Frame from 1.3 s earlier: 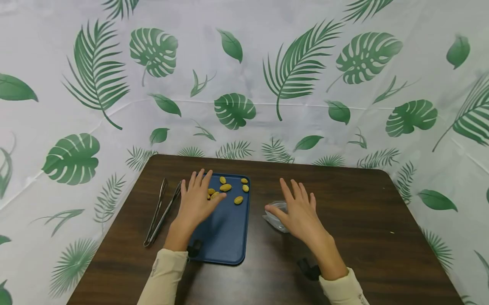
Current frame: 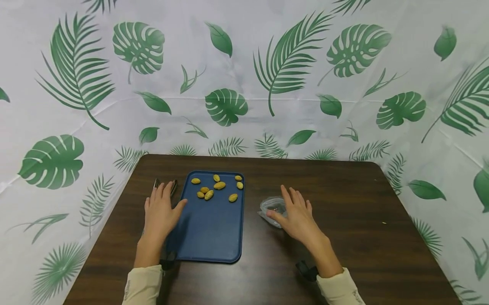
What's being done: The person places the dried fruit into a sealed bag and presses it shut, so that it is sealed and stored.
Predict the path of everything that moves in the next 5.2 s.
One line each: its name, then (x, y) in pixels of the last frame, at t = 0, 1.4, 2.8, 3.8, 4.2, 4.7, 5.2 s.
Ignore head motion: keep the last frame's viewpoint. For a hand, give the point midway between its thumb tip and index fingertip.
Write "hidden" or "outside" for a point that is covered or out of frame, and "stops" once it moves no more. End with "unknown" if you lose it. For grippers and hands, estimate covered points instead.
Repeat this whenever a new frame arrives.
metal tongs: (153, 212) (153, 212) (160, 206) (162, 205) (162, 205) (164, 206) (169, 204)
left hand: (180, 191) (158, 204) (160, 208) (161, 207) (160, 207) (164, 206) (171, 208)
right hand: (278, 199) (279, 203) (281, 208) stops

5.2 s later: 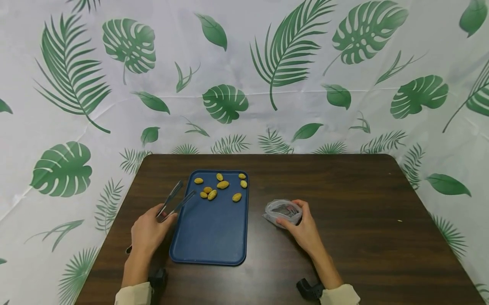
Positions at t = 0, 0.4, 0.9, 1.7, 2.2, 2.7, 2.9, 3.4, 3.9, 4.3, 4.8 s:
metal tongs: (164, 212) (169, 211) (174, 211) (177, 210) (176, 211) (175, 211) (174, 210) (175, 207) (180, 207) (187, 208) (196, 209)
small yellow dried fruit: (203, 195) (203, 195) (203, 195) (203, 195) (203, 193) (201, 193) (199, 190) (199, 185) (207, 185) (213, 189) (225, 189)
left hand: (172, 210) (178, 209) (181, 209) (185, 209) (185, 208) (183, 207) (182, 205) (185, 202) (190, 202) (197, 204) (207, 206)

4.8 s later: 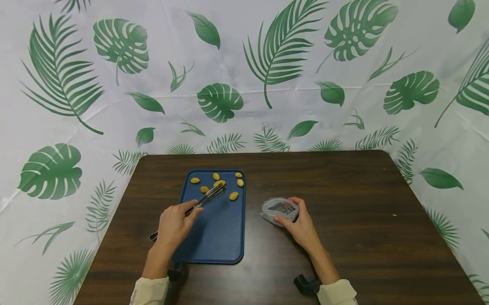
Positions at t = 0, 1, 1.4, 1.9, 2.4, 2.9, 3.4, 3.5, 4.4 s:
metal tongs: (192, 209) (207, 209) (215, 207) (221, 206) (228, 207) (236, 208) (241, 210) stops
small yellow dried fruit: (221, 188) (237, 191) (247, 191) (255, 192) (262, 193) (271, 195) (276, 199) (278, 200) (273, 208)
left hand: (203, 205) (219, 206) (227, 205) (234, 205) (241, 206) (250, 208) (254, 209) stops

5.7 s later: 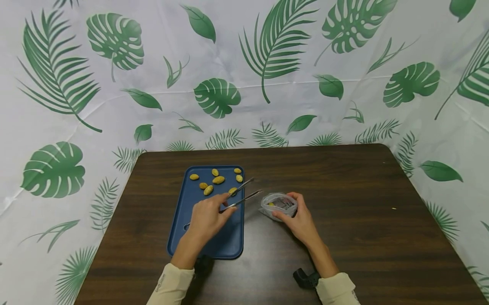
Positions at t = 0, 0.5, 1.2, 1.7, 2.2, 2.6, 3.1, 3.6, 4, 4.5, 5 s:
metal tongs: (225, 204) (218, 203) (212, 203) (208, 205) (206, 205) (207, 205) (208, 206) (208, 205) (209, 205) (209, 200) (210, 198)
yellow dried fruit: (233, 191) (233, 191) (233, 191) (233, 191) (233, 191) (233, 191) (233, 191) (233, 191) (233, 189) (232, 180) (234, 177)
left hand: (236, 202) (230, 202) (222, 201) (218, 200) (216, 200) (217, 200) (218, 201) (219, 201) (219, 201) (219, 198) (220, 193)

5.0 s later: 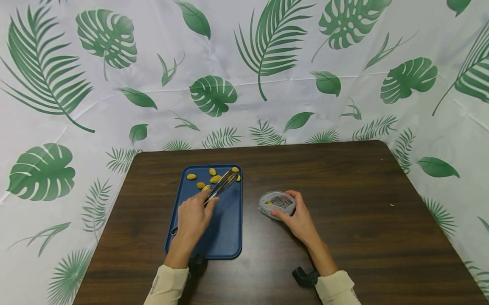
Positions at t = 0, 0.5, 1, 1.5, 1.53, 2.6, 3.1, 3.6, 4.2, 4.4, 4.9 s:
metal tongs: (208, 200) (210, 200) (215, 202) (218, 201) (218, 201) (227, 207) (233, 208) (238, 210) (242, 209) (243, 208) (232, 207)
yellow dried fruit: (231, 178) (236, 177) (242, 180) (245, 178) (246, 178) (257, 185) (264, 189) (269, 192) (272, 193) (282, 206) (282, 206)
left hand: (218, 195) (220, 195) (227, 198) (229, 201) (230, 201) (240, 202) (246, 204) (250, 206) (254, 206) (254, 206) (245, 203)

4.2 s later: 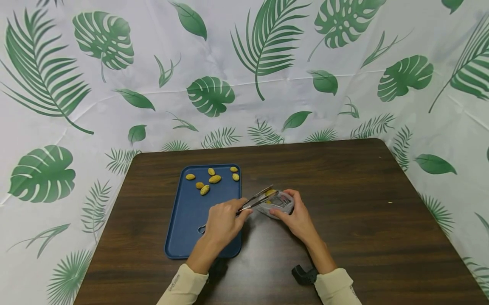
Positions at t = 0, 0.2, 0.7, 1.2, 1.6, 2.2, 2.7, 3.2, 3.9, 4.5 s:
metal tongs: (240, 208) (241, 207) (231, 206) (227, 206) (220, 205) (212, 203) (206, 205) (200, 206) (193, 206) (188, 207)
yellow dried fruit: (270, 192) (280, 205) stops
left hand: (253, 205) (252, 206) (243, 203) (239, 202) (232, 201) (223, 202) (216, 204) (210, 202) (203, 203) (197, 202)

